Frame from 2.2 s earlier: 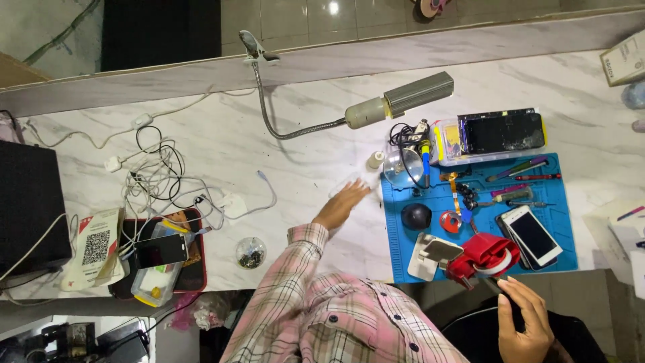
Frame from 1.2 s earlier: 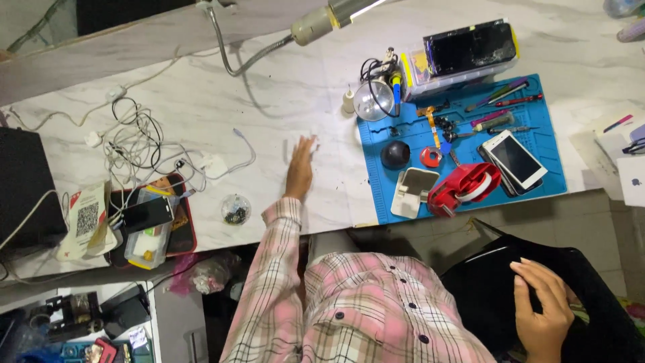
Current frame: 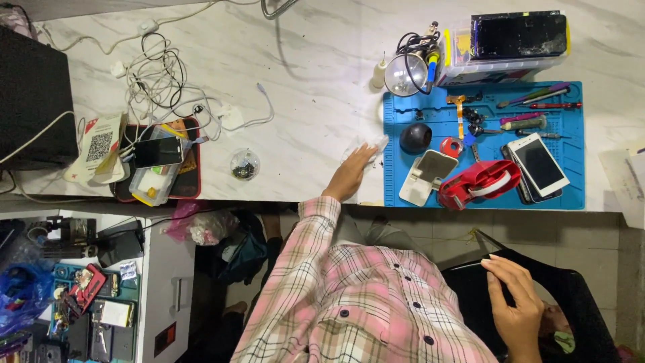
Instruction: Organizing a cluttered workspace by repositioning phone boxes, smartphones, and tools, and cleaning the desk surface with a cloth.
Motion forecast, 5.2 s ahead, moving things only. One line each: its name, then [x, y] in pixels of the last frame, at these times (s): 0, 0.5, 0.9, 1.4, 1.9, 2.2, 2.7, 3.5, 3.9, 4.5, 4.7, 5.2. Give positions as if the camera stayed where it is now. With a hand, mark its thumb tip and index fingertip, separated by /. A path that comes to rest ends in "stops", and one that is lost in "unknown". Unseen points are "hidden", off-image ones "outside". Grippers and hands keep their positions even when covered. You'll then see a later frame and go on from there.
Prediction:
white wiping cloth: [368, 150] [353, 161] [357, 170] [348, 171] [340, 170] [350, 171] [399, 159] [347, 170] [392, 213] [387, 177] [385, 209] [345, 130]
left hand: [362, 166]/[377, 148] [340, 176]/[355, 160] [351, 178]/[359, 163] [374, 185]/[371, 184] [395, 155]/[396, 141] [356, 172]/[348, 154] [396, 172]/[410, 164] [352, 183]/[356, 166] [378, 216]/[393, 212] [374, 191]/[396, 181] [371, 221]/[392, 214] [336, 150]/[353, 128]
right hand: [489, 273]/[483, 264] [482, 271]/[476, 263] [480, 274]/[474, 264] [486, 277]/[479, 268] [491, 281]/[485, 272] [474, 271]/[467, 262] [472, 276]/[466, 265] [468, 270]/[460, 261] [467, 278]/[460, 269] [472, 293]/[468, 284] stops

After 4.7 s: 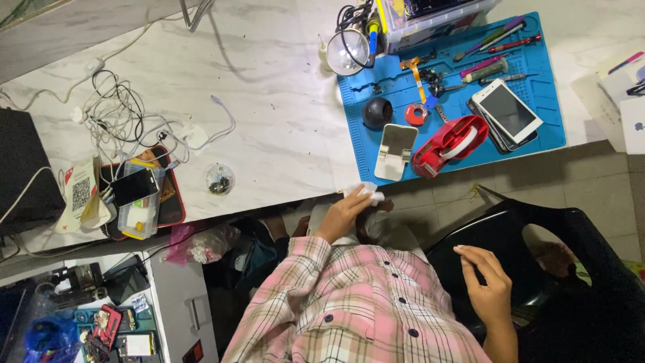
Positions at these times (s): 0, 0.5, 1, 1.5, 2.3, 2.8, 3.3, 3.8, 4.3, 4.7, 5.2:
white wiping cloth: [365, 194] [308, 124] [355, 156] [363, 167] [381, 200] [373, 168] [374, 175] [367, 180] [342, 171] [280, 140] [277, 137]
left hand: [356, 207]/[373, 197] [306, 144]/[317, 119] [340, 178]/[360, 152] [356, 183]/[370, 163] [366, 204]/[377, 191] [334, 190]/[321, 179] [302, 197]/[290, 184] [286, 203]/[275, 191] [273, 201]/[262, 189] [205, 188]/[202, 173] [205, 144]/[205, 146]
right hand: [463, 259]/[455, 251] [463, 258]/[455, 250] [463, 253]/[456, 245] [465, 252]/[458, 242] [416, 229]/[406, 220] [362, 171]/[351, 161] [378, 191]/[366, 180] [376, 189]/[366, 186] [351, 181]/[335, 176] [304, 162]/[284, 148] [303, 150]/[285, 138]

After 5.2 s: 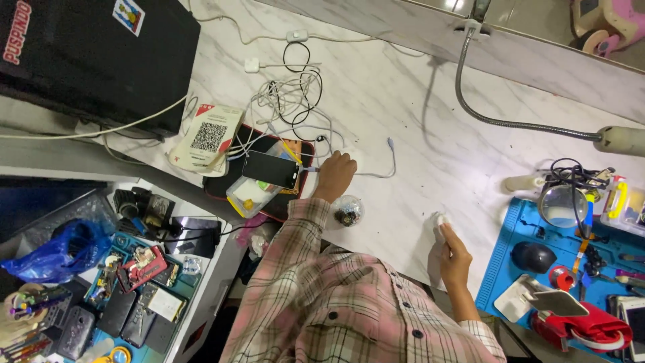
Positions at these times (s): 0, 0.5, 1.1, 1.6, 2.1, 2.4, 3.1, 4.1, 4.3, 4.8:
white wiping cloth: [441, 222] [396, 153] [371, 174] [347, 122] [364, 144] [328, 165] [397, 177] [369, 177] stops
small clear round container of screws: [348, 211] [348, 211] [348, 211] [348, 211] [348, 211] [348, 211] [350, 209] [321, 203] stops
pale lavender charging cable: [383, 175] [339, 136] [326, 127] [321, 123] [292, 106] [299, 114] [349, 151] stops
left hand: [351, 169]/[349, 170] [325, 138]/[328, 136] [347, 147]/[337, 130] [322, 133]/[323, 123] [290, 113]/[292, 99] [299, 122]/[302, 107] [356, 230]/[355, 185] [370, 207]/[383, 195] [385, 210]/[387, 206] [324, 144]/[325, 132]
right hand: [447, 241]/[442, 224] [405, 172]/[400, 156] [379, 190]/[369, 177] [353, 132]/[345, 123] [385, 146]/[369, 145] [342, 171]/[328, 172] [415, 186]/[402, 182] [357, 205]/[347, 192] [377, 201]/[370, 200] [399, 200]/[401, 198]

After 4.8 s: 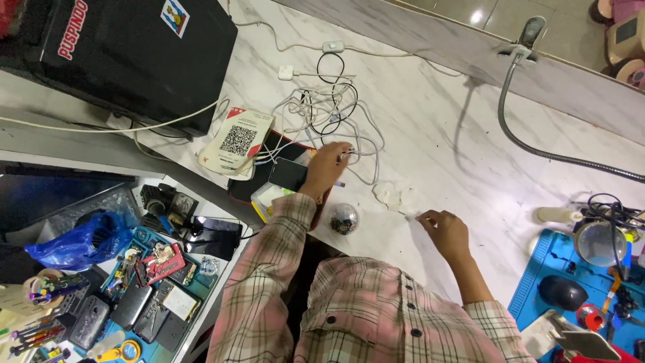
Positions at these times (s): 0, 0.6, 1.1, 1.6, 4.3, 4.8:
white charger plug: [285, 73] [287, 76] [288, 79] [299, 86] [296, 107] [296, 107]
left hand: [350, 158]/[353, 146] [290, 86]/[291, 68] [298, 81]/[289, 70] [312, 85]/[311, 83] [437, 266]/[451, 228] [425, 261]/[436, 225]
right hand: [422, 220]/[424, 219] [388, 224]/[389, 197] stops

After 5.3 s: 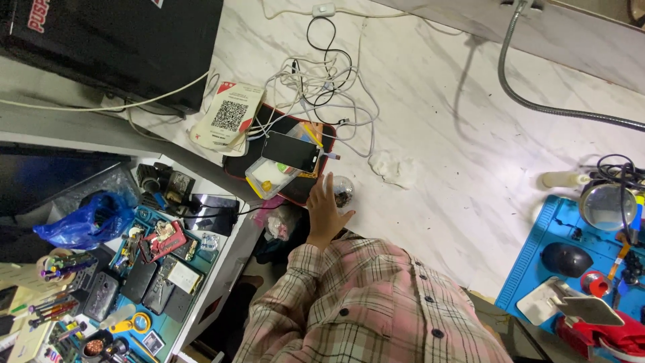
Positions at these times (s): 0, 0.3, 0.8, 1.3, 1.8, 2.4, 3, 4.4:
white wiping cloth: [394, 168] [394, 168] [385, 168] [372, 182] [377, 181] [403, 180] [413, 190] [434, 268]
small clear round container of screws: [341, 191] [331, 197] [308, 187] [307, 180] stops
left hand: [354, 210]/[333, 173] [342, 206]/[318, 180] [321, 195]/[291, 177] [322, 186]/[287, 170] [318, 215]/[292, 201] [318, 216]/[303, 200] [323, 216]/[316, 199] [432, 293]/[433, 272]

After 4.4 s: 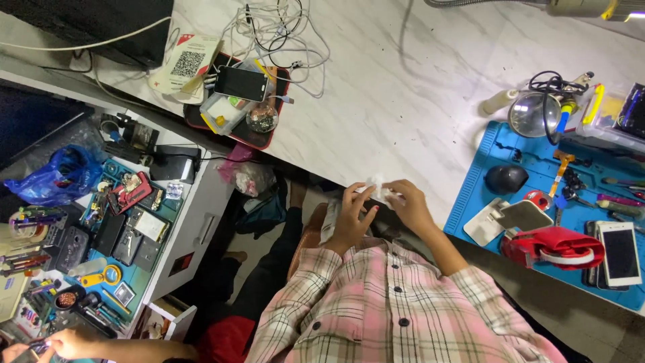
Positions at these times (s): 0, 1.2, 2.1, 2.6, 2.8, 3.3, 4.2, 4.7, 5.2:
white wiping cloth: [378, 189] [281, 119] [293, 103] [324, 125] [287, 103] [371, 159] [421, 179] [465, 238] [449, 226]
left hand: [374, 207]/[373, 187] [287, 131]/[287, 121] [301, 113]/[301, 117] [325, 134]/[328, 128] [288, 116]/[286, 110] [359, 164]/[363, 155] [405, 195]/[416, 184] [441, 240]/[454, 236] [432, 236]/[441, 230]
right hand: [388, 197]/[381, 188] [403, 190]/[391, 185] [414, 203]/[402, 197] [410, 202]/[399, 196] [418, 212]/[407, 207] [423, 216]/[413, 212] [475, 282]/[468, 272] [483, 307]/[479, 297] [486, 300]/[481, 289]

